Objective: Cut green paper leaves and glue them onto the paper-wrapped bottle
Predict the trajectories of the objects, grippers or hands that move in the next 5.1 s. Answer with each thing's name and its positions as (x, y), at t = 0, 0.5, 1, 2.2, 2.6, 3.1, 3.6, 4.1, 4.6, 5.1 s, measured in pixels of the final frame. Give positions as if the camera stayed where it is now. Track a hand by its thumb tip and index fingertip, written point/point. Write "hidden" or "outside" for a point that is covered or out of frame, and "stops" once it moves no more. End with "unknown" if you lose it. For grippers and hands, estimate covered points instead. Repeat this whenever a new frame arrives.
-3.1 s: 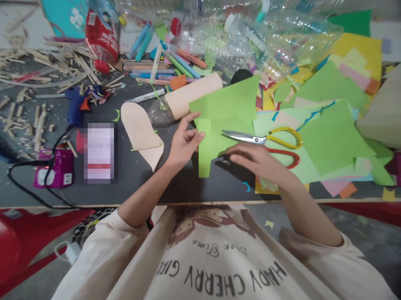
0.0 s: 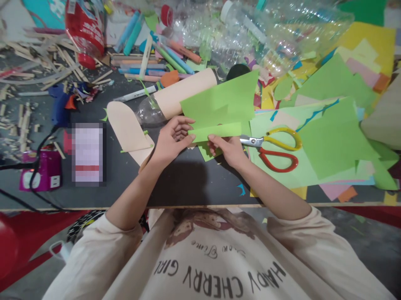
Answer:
narrow green paper strip: (214, 133) (213, 133) (214, 136) (214, 136) (214, 136) (215, 136) (214, 136) (213, 137) (204, 133) (201, 139)
left hand: (196, 137)/(192, 125) (197, 134)/(196, 129) (198, 136)/(197, 132) (194, 132)/(192, 129) (194, 133)/(191, 129) (195, 131)/(188, 132) (197, 130)/(186, 134) (204, 138)/(197, 138) (197, 133)/(187, 138) (201, 137)/(189, 141)

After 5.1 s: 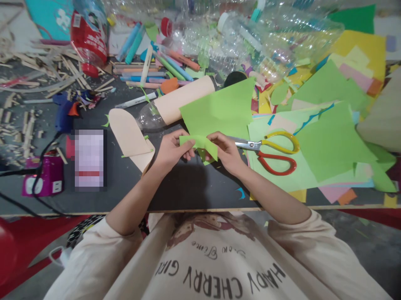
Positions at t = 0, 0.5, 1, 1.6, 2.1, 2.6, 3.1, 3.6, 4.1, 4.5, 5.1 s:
left hand: (200, 141)/(189, 146) (203, 141)/(190, 146) (205, 145)/(193, 147) (192, 136)/(194, 140) (201, 138)/(195, 140) (198, 137)/(194, 141) (201, 139)/(195, 140) (200, 138)/(196, 140) (200, 137)/(195, 140) (197, 135)/(194, 138) (200, 138)/(196, 141)
right hand: (208, 145)/(206, 146) (203, 147)/(205, 149) (204, 144)/(207, 150) (208, 139)/(212, 146) (210, 139)/(212, 144) (210, 139)/(213, 146) (211, 138)/(213, 142) (212, 138)/(213, 144) (211, 137)/(215, 145) (210, 138)/(213, 145) (210, 138)/(214, 150)

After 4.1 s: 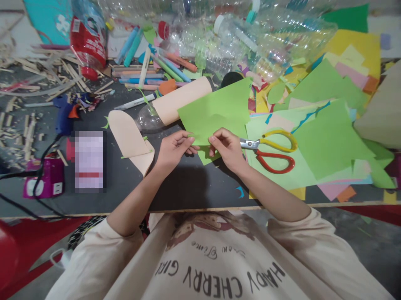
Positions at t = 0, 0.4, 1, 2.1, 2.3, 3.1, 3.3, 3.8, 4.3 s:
narrow green paper strip: (200, 139) (199, 138) (201, 140) (204, 142) (208, 147) (204, 141) (204, 140) (197, 148) (198, 152)
left hand: (198, 137)/(194, 140) (195, 135)/(192, 138) (199, 138)/(195, 141) (203, 145)/(195, 149) (205, 159)/(199, 161) (206, 157)/(202, 127) (203, 154)/(202, 128) (198, 143)/(194, 139) (201, 143)/(192, 147)
right hand: (208, 137)/(213, 144) (207, 138)/(212, 145) (208, 138)/(212, 150) (210, 135)/(212, 140) (209, 139)/(212, 145) (204, 141)/(212, 147) (204, 142)/(211, 148) (203, 143)/(208, 156) (199, 151)/(205, 152)

